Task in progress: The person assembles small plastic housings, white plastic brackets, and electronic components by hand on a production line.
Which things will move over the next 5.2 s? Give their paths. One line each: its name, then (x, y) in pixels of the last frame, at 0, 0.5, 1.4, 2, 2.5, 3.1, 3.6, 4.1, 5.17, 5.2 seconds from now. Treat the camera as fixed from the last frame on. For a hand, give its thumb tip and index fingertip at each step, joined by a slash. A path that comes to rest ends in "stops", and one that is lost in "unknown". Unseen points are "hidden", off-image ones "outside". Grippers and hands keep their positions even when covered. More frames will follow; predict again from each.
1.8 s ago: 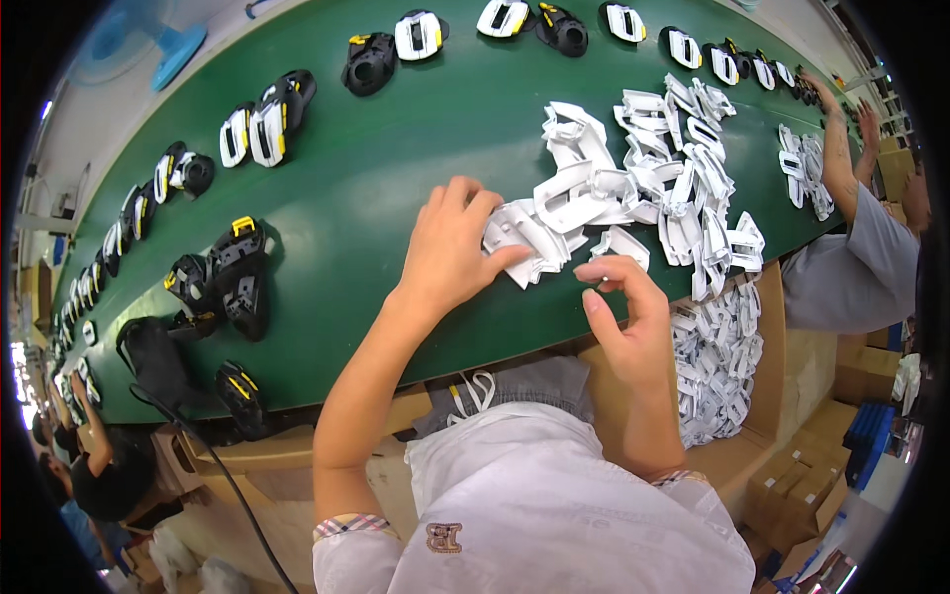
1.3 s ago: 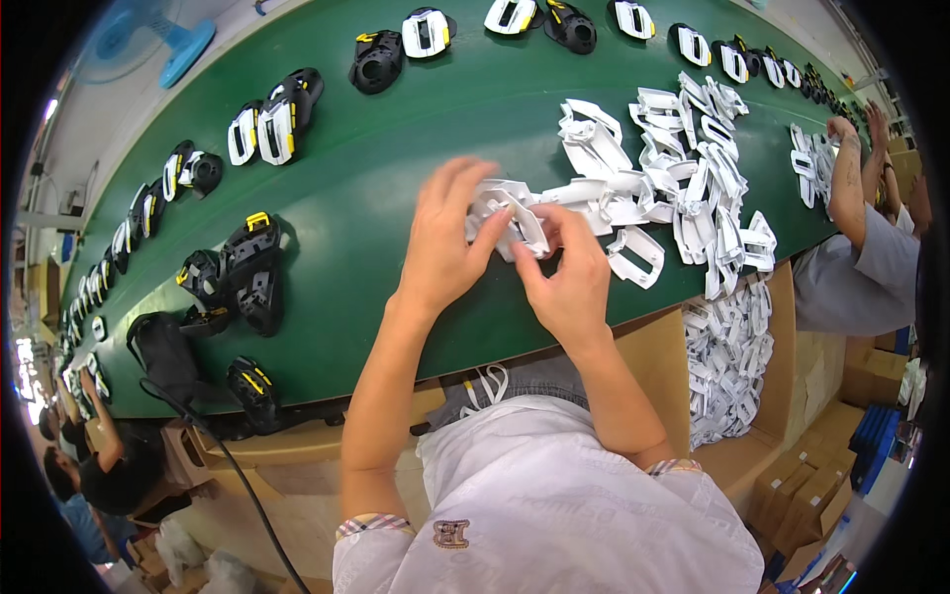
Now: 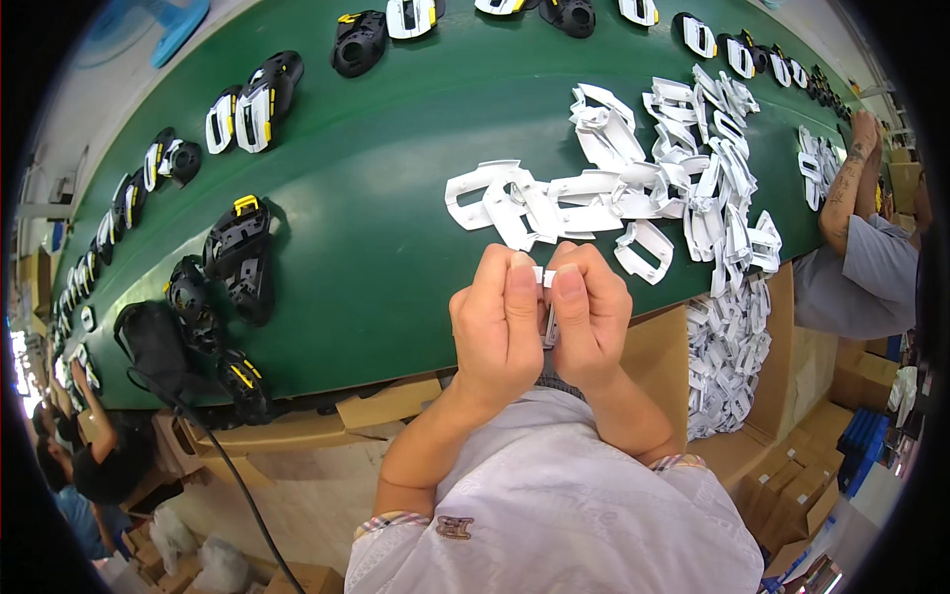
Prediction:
white slotted plastic bracket: (545, 294) (545, 280) (571, 280) (581, 314) (583, 221) (552, 253) (539, 317) (532, 203) hidden hidden
black mouse housing with yellow buttons: (358, 43) (358, 43) (358, 43) (350, 43) (483, 192) (535, 255) (566, 254) (525, 235) (286, 53) (293, 50)
left hand: (524, 258)/(534, 288) (537, 250)/(536, 273) (538, 173)/(530, 179) (360, 68)/(319, 53) (539, 245)/(461, 168) (546, 263)/(511, 234) (488, 305)/(509, 177) (486, 234)/(513, 219) (311, 70)/(275, 68) (300, 54)/(261, 52)
right hand: (566, 273)/(555, 293) (552, 277)/(552, 292) (615, 240)/(599, 261) (598, 278)/(587, 282) (608, 204)/(608, 172) (562, 251)/(558, 220) (573, 300)/(563, 292) (572, 297)/(579, 227) (543, 278)/(550, 214) (550, 278)/(559, 217)

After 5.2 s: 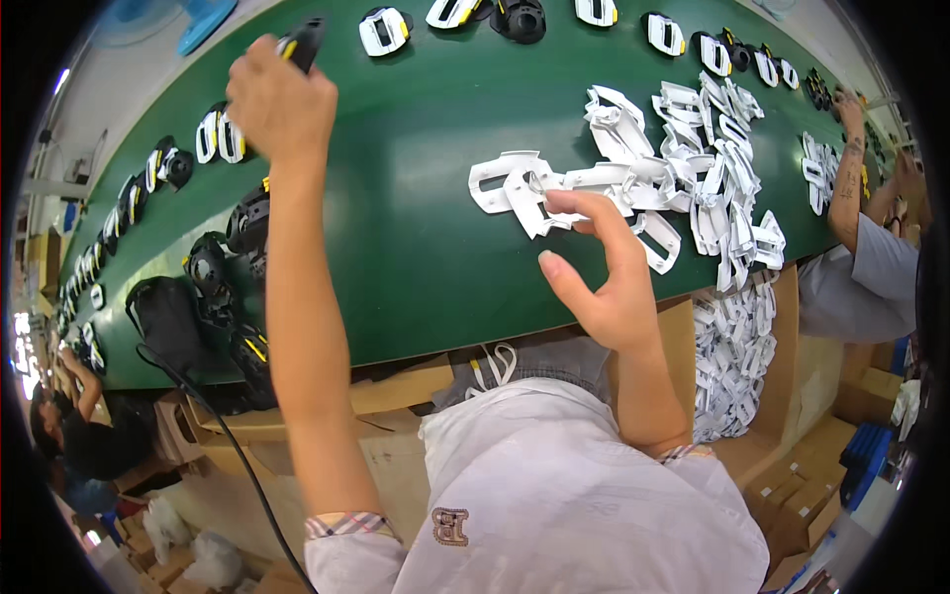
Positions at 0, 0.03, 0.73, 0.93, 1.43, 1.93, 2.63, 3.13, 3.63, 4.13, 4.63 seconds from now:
black mouse housing with yellow buttons: (301, 48) (307, 46) (321, 76) stops
white slotted plastic bracket: (503, 180) (503, 180) (508, 175) (486, 175) (512, 222) (544, 240) (557, 249) (554, 247) (564, 242) (567, 243) (566, 252)
left hand: (324, 66)/(289, 63) (314, 51)/(276, 49) (510, 211)/(503, 164) (477, 206)/(468, 172) (503, 251)/(497, 212) (535, 240)/(533, 263) (532, 243)/(539, 277) (536, 228)/(543, 268) (541, 225)/(550, 258) (544, 226)/(553, 258) (535, 235)/(548, 272)
right hand: (545, 267)/(552, 205) (552, 267)/(560, 208) (594, 287)/(589, 255) (587, 281)/(583, 249) (533, 261)/(543, 249) (552, 239)/(550, 260) (574, 250)/(560, 279) (570, 243)/(563, 273) (581, 238)/(567, 269) (580, 240)/(570, 270) (576, 248)/(563, 279)

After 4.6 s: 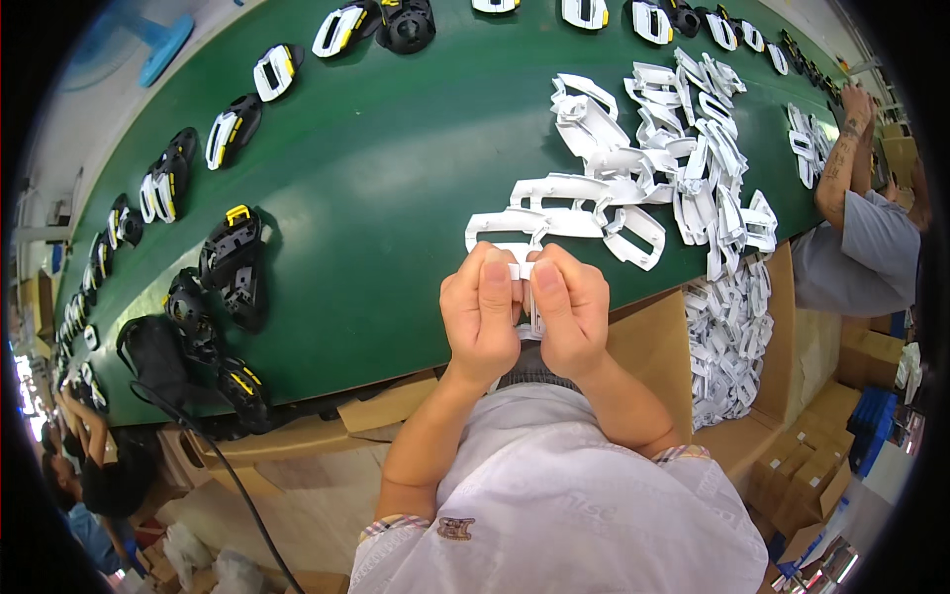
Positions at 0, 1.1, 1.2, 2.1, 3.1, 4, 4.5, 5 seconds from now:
white slotted plastic bracket: (525, 291) (545, 279) (532, 270) (615, 223) (524, 264) (494, 230) (510, 251) (514, 251)
black mouse housing with yellow buttons: (405, 25) (423, 18) (429, 21) (483, 205) (506, 239) (487, 262) (506, 271) (508, 272)
left hand: (496, 261)/(516, 294) (439, 46)/(384, 35) (442, 51)/(397, 35) (507, 167)/(495, 152) (518, 263)/(508, 220) (463, 244)/(493, 248) (478, 247)/(460, 225) (486, 265)/(471, 229)
right hand: (545, 268)/(535, 300) (573, 261)/(553, 278) (563, 249)/(541, 267) (667, 212)/(658, 179) (544, 275)/(553, 224) (565, 323)/(553, 283) (532, 295)/(531, 248) (529, 293)/(543, 257)

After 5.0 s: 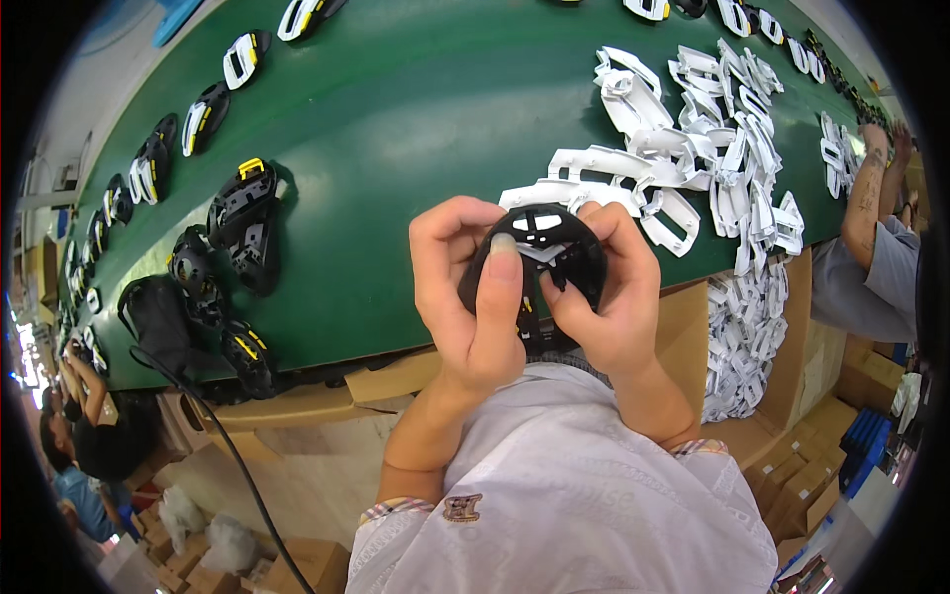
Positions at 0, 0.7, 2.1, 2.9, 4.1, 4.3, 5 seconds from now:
white slotted plastic bracket: (540, 241) hidden (281, 22) stops
black mouse housing with yellow buttons: (534, 270) (402, 58) (284, 39) stops
white slotted plastic bracket: (537, 196) (537, 196) (496, 258) (512, 261) (536, 234) (528, 243) (527, 238)
black mouse housing with yellow buttons: (242, 198) (242, 198) (242, 198) (314, 156) (508, 224) (504, 228) (516, 244)
left hand: (507, 256)/(491, 211) (362, 36)/(367, 18) (246, 205)/(203, 180) (370, 193)/(272, 109) (485, 226)/(503, 200) (480, 232)/(493, 202) (471, 228)/(494, 210)
right hand: (550, 283)/(570, 245) (568, 257)/(574, 186) (535, 272)/(544, 257) (525, 263)/(543, 253) (562, 242)/(576, 195) (556, 240)/(565, 201) (561, 228)/(576, 226)

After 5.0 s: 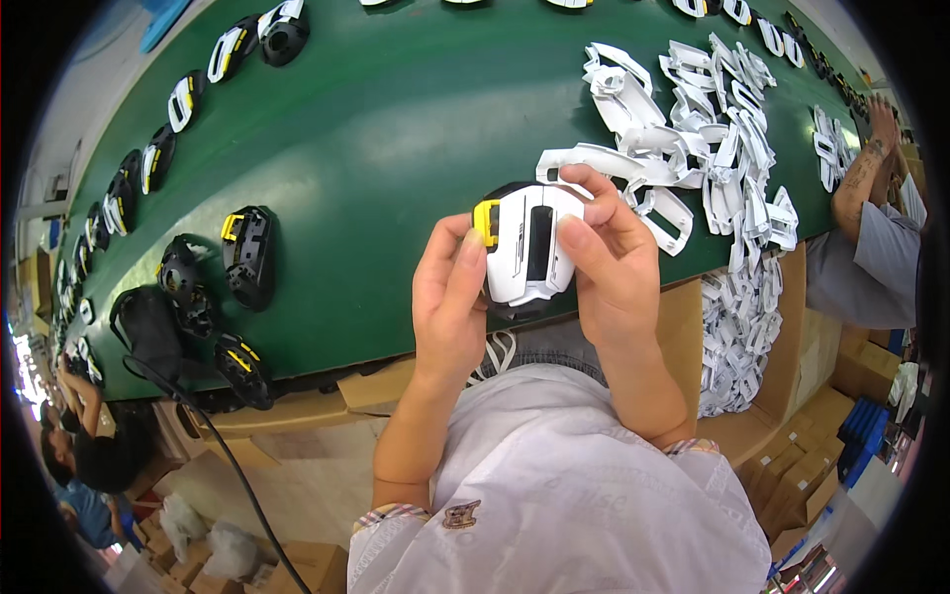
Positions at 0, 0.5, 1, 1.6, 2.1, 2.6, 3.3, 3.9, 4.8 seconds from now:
white slotted plastic bracket: (531, 244) (529, 274) (541, 279) (526, 306) (549, 312) (546, 277) (526, 259) (537, 233) (591, 237)
black mouse housing with yellow buttons: (517, 249) (517, 264) (521, 270) (512, 300) (528, 306) (524, 275) (515, 268) (507, 252) (476, 221)
left hand: (472, 234)/(494, 216) (523, 265)/(515, 241) (526, 263)/(513, 245) (524, 288)/(509, 277) (527, 284)/(525, 281) (522, 260)/(516, 258) (501, 238)/(503, 240) (522, 240)/(521, 207) (455, 226)/(457, 205)
right hand: (563, 233)/(578, 230) (550, 273)/(541, 245) (558, 268)/(549, 231) (542, 287)/(544, 277) (572, 300)/(558, 272) (560, 275)/(582, 242) (552, 253)/(571, 218) (539, 305)/(556, 225) (584, 270)/(601, 238)

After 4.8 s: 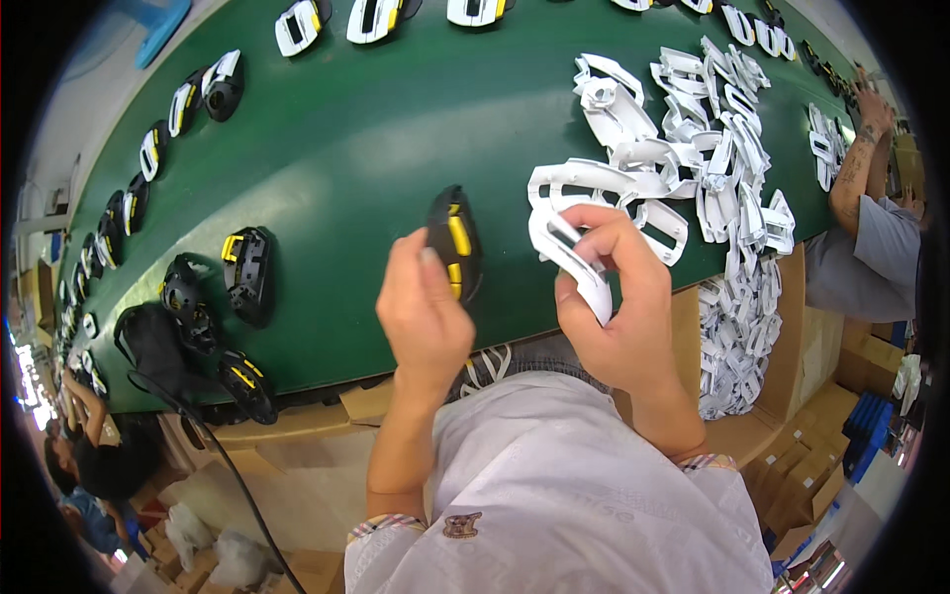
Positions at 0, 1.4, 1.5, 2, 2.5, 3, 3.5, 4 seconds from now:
white slotted plastic bracket: (572, 260) (545, 311) (536, 311) (520, 313) (517, 304) (530, 264) (518, 254) (515, 263)
black mouse housing with yellow buttons: (454, 245) (446, 241) (446, 241) (446, 241) (446, 241) (455, 230) (478, 260) (488, 274)
left hand: (431, 253)/(434, 230) (520, 275)/(529, 296) (515, 278)/(524, 297) (495, 280)/(510, 300) (501, 266)/(517, 290) (473, 246)/(421, 204) (416, 230)/(470, 209) (506, 265)/(494, 228)
right hand: (564, 294)/(581, 261) (569, 278)/(552, 301) (560, 279)/(547, 302) (544, 282)/(533, 303) (534, 324)/(531, 328) (562, 263)/(552, 233) (546, 242)/(536, 198) (537, 245)/(540, 195)

